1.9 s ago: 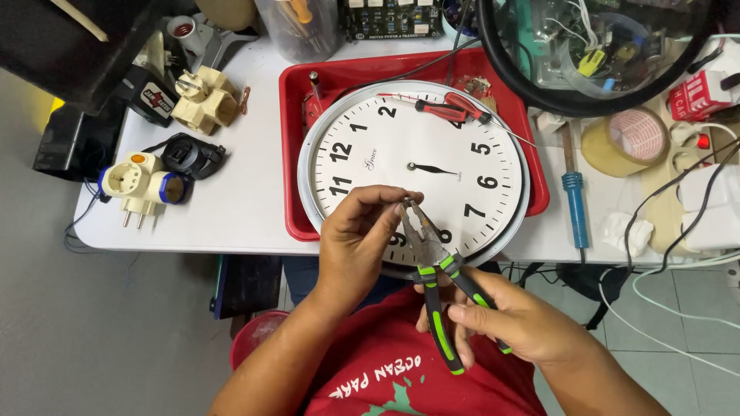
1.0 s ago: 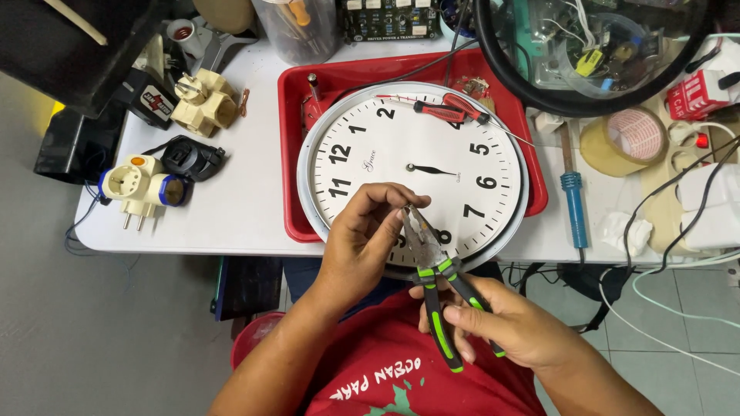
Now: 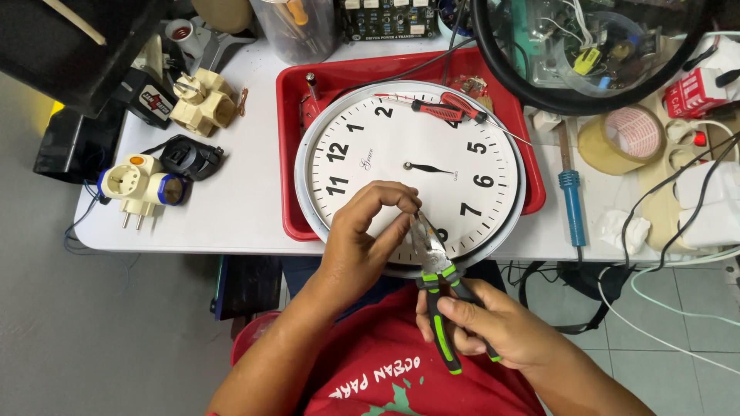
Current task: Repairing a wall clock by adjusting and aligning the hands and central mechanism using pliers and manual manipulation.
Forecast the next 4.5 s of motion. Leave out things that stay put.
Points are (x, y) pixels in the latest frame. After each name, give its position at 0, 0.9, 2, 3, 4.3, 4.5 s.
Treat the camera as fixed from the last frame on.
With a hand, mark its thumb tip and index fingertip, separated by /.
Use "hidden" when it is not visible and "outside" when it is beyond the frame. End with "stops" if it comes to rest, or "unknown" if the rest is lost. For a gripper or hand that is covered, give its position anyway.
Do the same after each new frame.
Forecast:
green and black pliers: (441, 283) (438, 283) (429, 291) (500, 250) (544, 222) (533, 222)
long clock minute hand: (412, 225) (412, 226) (385, 198) (408, 230) (409, 201) (408, 201)
left hand: (410, 214)/(412, 212) (407, 213)/(412, 211) (406, 203)/(401, 191) (411, 207)/(404, 201) (411, 205)/(409, 193) (410, 205)/(406, 195)
right hand: (441, 301)/(420, 311) (437, 299)/(419, 312) (435, 313)/(404, 313) (484, 256)/(461, 267) (534, 232)/(524, 207) (528, 233)/(517, 210)

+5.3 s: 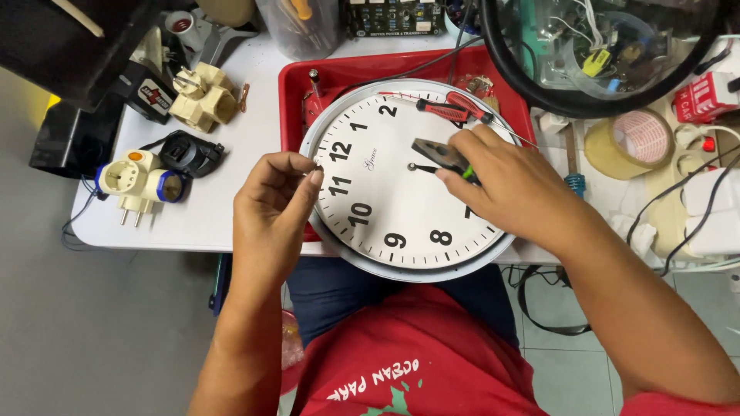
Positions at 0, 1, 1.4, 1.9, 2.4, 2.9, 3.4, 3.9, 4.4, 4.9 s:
green and black pliers: (466, 171) (617, 220) (593, 194) (597, 224) stops
long clock minute hand: (312, 172) (342, 180) (346, 180) (356, 193) (369, 201) (372, 195) (393, 203) (406, 211) (411, 217) (416, 228)
red and black flat screwdriver: (441, 110) (441, 110) (441, 110) (441, 110) (420, 104) (448, 177) (431, 204) (458, 219) (455, 221) hidden
left hand: (318, 176)/(312, 169) (345, 190)/(340, 184) (349, 190)/(346, 184) (365, 196)/(351, 184) (381, 203)/(385, 198) (377, 199)/(391, 200) (394, 206)/(403, 211) (408, 214)/(417, 220) (412, 223)/(418, 230) (414, 233)/(422, 241)
right hand: (445, 177)/(459, 161) (604, 220)/(619, 207) (580, 202)/(596, 197) (465, 134)/(472, 111) (436, 107)/(434, 102) (459, 186)/(438, 168) (444, 212)/(414, 196) (434, 207)/(402, 202) (435, 215)/(408, 212) (438, 222)/(412, 219)

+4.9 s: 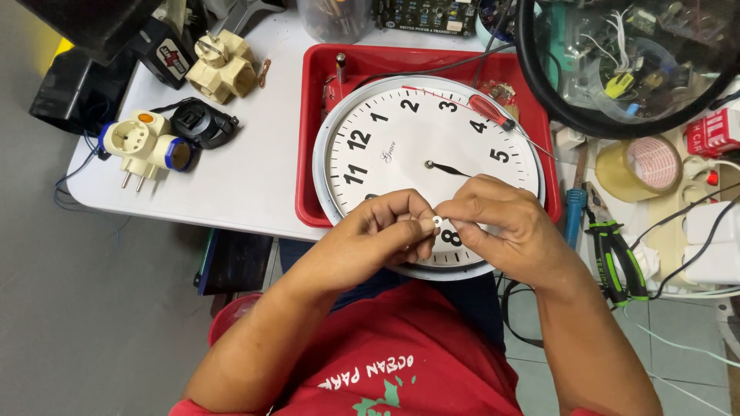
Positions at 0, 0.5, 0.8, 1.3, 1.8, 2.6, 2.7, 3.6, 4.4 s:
long clock minute hand: (432, 222) (440, 220) (441, 221) (438, 220) (440, 225) (439, 236) (440, 237) (443, 240) (390, 152)
red and black flat screwdriver: hidden hidden hidden hidden hidden (539, 195) (539, 195) (538, 191) (615, 150)
left hand: (430, 227)/(436, 236) (438, 228)/(443, 231) (444, 228)/(444, 226) (438, 224)/(443, 235) (438, 229)/(441, 240) (432, 240)/(433, 251) (434, 240)/(433, 250) (437, 244)/(434, 252) (386, 160)/(387, 158)
right hand: (454, 218)/(429, 213) (457, 219)/(433, 217) (455, 217)/(431, 214) (452, 223)/(433, 222) (450, 221)/(432, 222) (444, 235)/(431, 229) (445, 238)/(431, 230) (444, 245)/(437, 231) (621, 167)/(623, 155)

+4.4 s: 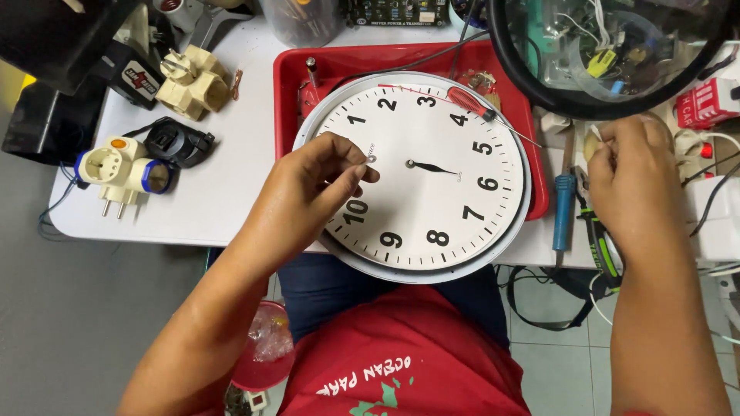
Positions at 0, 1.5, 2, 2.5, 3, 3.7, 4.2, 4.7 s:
long clock minute hand: (363, 162) (406, 155) (407, 159) (406, 159) (406, 158) (407, 159) (414, 151) (401, 180)
red and black flat screwdriver: (599, 136) (600, 198) stops
left hand: (360, 171)/(361, 168) (395, 158)/(404, 156) (396, 161)/(403, 156) (393, 159)/(400, 157) (392, 159)/(401, 155) (390, 159)/(402, 158) (411, 152)/(411, 152) (428, 179)/(428, 173)
right hand: (608, 151)/(609, 139) (441, 167)/(428, 162) (433, 162)/(416, 154) (432, 162)/(412, 153) (429, 161)/(414, 155) (427, 164)/(414, 156) (432, 163)/(425, 153) (485, 173)/(472, 158)

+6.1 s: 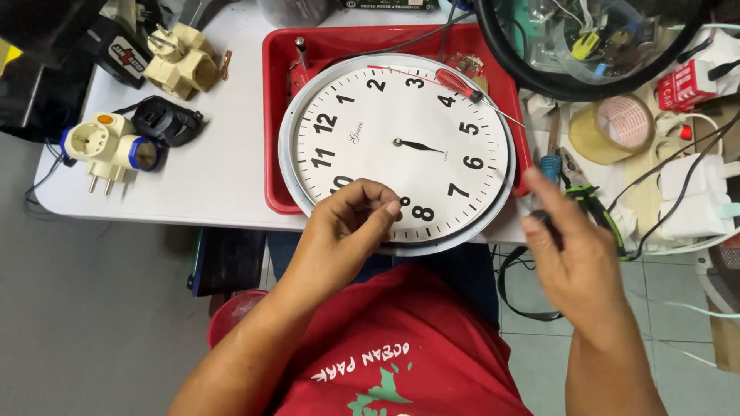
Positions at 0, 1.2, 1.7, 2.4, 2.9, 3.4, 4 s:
long clock minute hand: (393, 205) (414, 215) (418, 216) (417, 219) (418, 221) (415, 222) (412, 208)
red and black flat screwdriver: (543, 220) (429, 232) (432, 232) (425, 234) (423, 234) (436, 227) (455, 216)
left hand: (393, 207)/(396, 213) (409, 221)/(412, 215) (415, 221)/(418, 220) (411, 221)/(417, 224) (412, 220)/(418, 224) (411, 223)/(415, 231) (408, 208)/(415, 203)
right hand: (528, 226)/(533, 175) (429, 246)/(415, 238) (431, 245)/(421, 247) (429, 248)/(429, 252) (428, 249)/(427, 241) (435, 250)/(436, 247) (457, 227)/(435, 227)

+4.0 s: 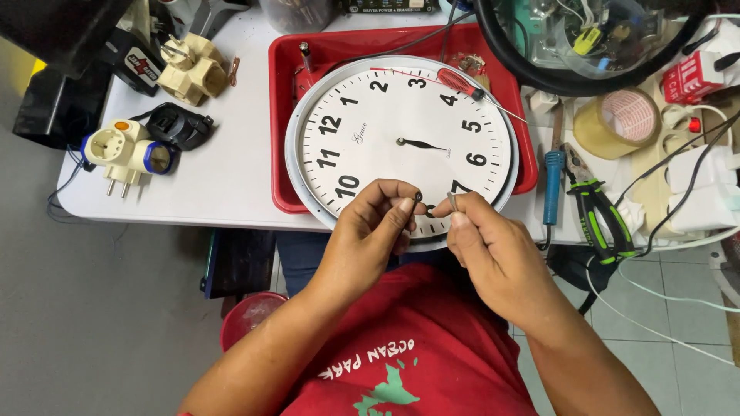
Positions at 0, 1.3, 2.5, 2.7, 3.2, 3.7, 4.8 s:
long clock minute hand: (413, 201) (420, 208) (418, 182) (402, 186) (377, 186) (380, 188) (395, 190)
red and black flat screwdriver: (454, 208) (435, 218) (467, 269) (456, 274) (444, 230) (525, 268) (533, 263)
left hand: (409, 201)/(416, 197) (421, 212)/(428, 210) (385, 188)/(378, 198) (415, 221)/(417, 206) (412, 207)/(418, 220) (414, 208)/(419, 219) (419, 218)/(420, 221)
right hand: (457, 219)/(436, 219) (444, 222)/(428, 225) (460, 206)/(457, 218) (448, 216)/(435, 216) (453, 234)/(445, 229) (437, 227)/(430, 230) (429, 222)/(431, 228)

